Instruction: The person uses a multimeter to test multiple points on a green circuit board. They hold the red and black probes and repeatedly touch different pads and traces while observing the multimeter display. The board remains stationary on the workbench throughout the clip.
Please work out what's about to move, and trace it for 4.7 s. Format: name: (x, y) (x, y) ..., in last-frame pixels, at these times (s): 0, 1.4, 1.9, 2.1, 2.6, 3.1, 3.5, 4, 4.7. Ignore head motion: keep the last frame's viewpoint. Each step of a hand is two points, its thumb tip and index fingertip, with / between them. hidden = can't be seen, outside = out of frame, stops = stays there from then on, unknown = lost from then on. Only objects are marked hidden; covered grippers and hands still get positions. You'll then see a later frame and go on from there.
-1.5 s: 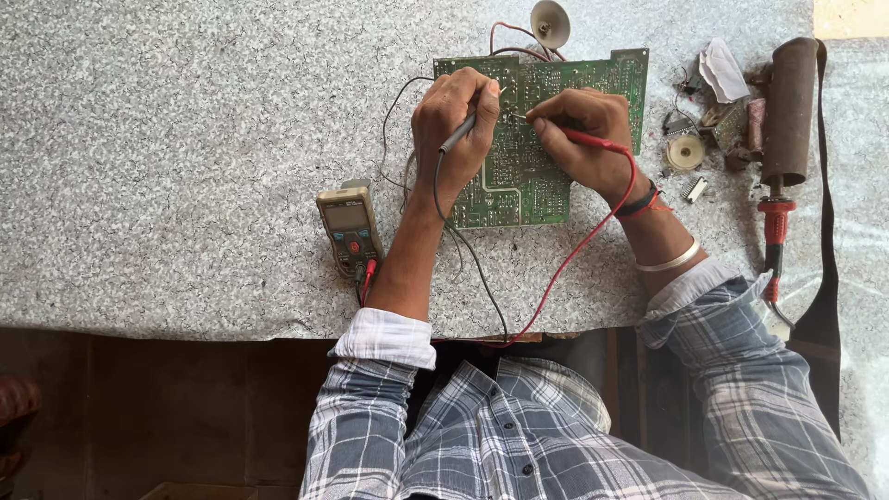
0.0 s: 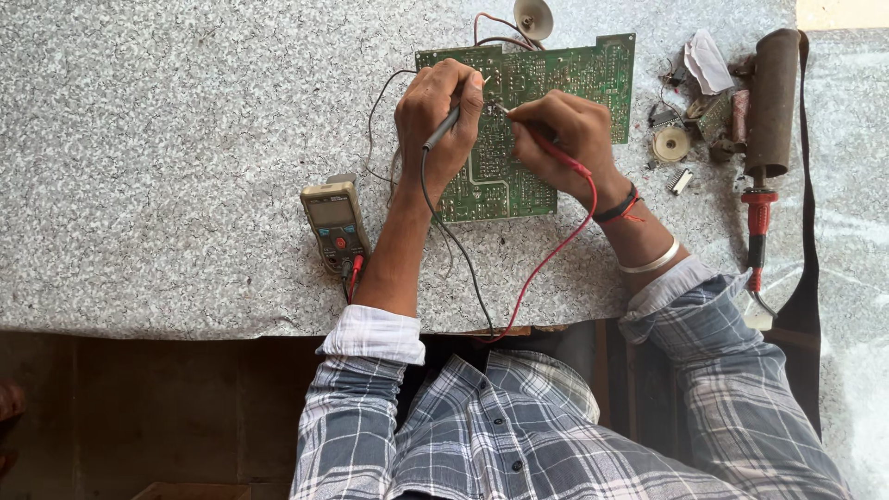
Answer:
red multimeter probe: (550, 147) (522, 170) (517, 163) (516, 166) (519, 169) (529, 153) (531, 144) (535, 142) (564, 123)
right hand: (516, 122)/(516, 114) (486, 141)/(487, 113) (486, 139)/(485, 114) (487, 143)/(480, 124) (489, 146)/(480, 126) (492, 136)/(490, 123) (495, 132)/(496, 111) (499, 129)/(503, 109) (530, 102)/(532, 90)

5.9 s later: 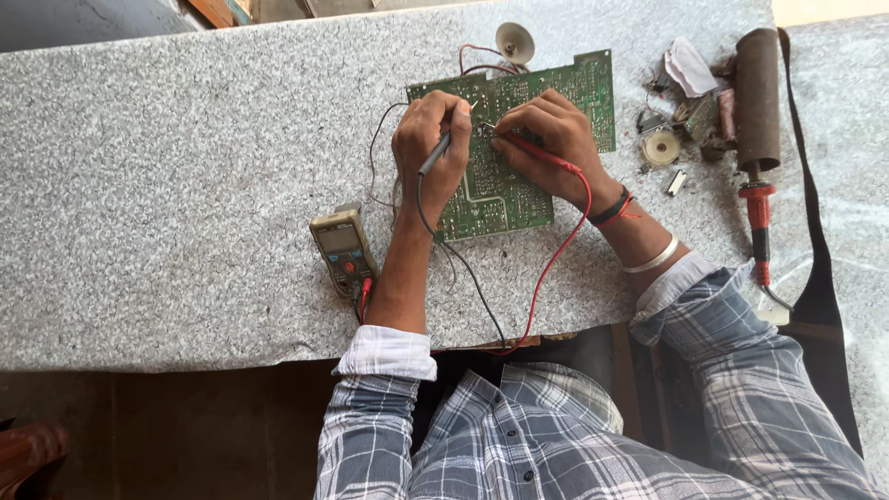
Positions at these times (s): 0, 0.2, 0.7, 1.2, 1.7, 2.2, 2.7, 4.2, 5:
right hand: (496, 145)/(502, 129) (495, 145)/(501, 129) (488, 150)/(488, 127) (486, 153)/(484, 134) (492, 150)/(487, 125) (510, 135)/(502, 112) (509, 147)/(507, 133) (495, 144)/(490, 127) (494, 144)/(492, 124)

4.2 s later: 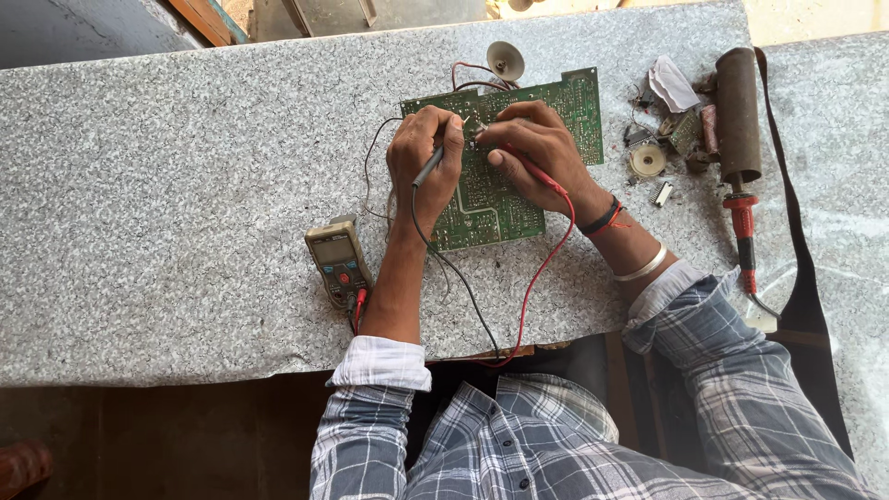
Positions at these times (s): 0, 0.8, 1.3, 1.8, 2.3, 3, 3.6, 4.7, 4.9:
red multimeter probe: (529, 165) (530, 165) (596, 121) (575, 134) (565, 134) (549, 133) (547, 120) (552, 160) (560, 161)
right hand: (486, 158)/(481, 141) (486, 158)/(484, 138) (572, 83)/(573, 67) (542, 116)/(541, 109) (536, 117)/(535, 107) (516, 99)/(523, 87) (523, 94)/(526, 94) (515, 142)/(519, 130) (519, 140)/(532, 135)

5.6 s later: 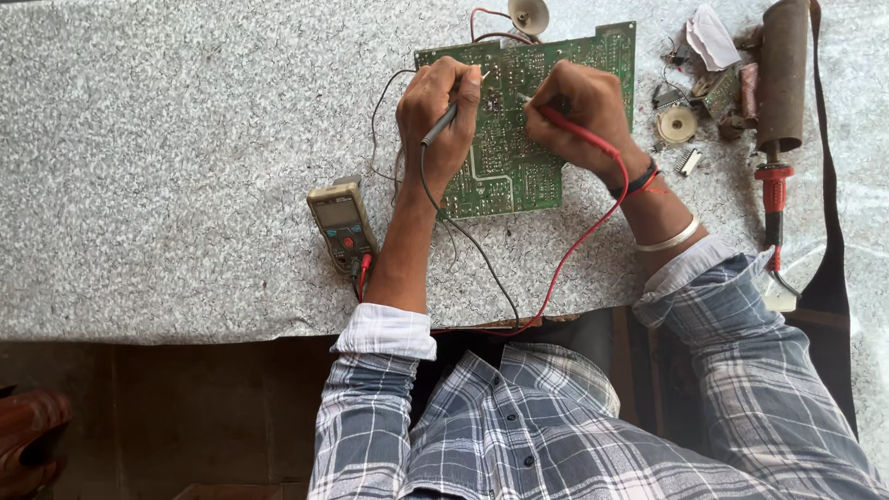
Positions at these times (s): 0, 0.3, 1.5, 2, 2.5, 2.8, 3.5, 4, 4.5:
red multimeter probe: (572, 126) (555, 144) (544, 138) (547, 136) (551, 136) (549, 130) (545, 147) (533, 149) (531, 148)
right hand: (525, 112)/(544, 109) (514, 127)/(529, 121) (497, 126)/(514, 118) (497, 123)/(515, 115) (506, 127)/(522, 118) (503, 119)/(515, 108) (510, 132)/(502, 118) (503, 135)/(494, 115) (497, 141)/(490, 110)

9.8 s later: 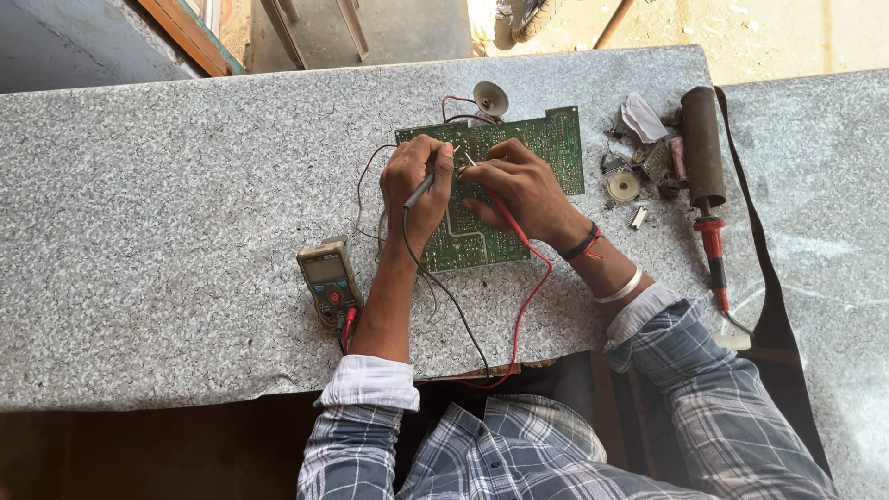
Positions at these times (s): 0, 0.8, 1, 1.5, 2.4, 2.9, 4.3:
red multimeter probe: (501, 208) (503, 207) (504, 208) (529, 198) (524, 191) (529, 185) (532, 190)
right hand: (464, 206)/(464, 176) (467, 204)/(464, 172) (467, 205)/(464, 172) (490, 181)/(477, 143) (491, 182)/(493, 174) (493, 170)/(496, 164) (495, 180)/(491, 177)

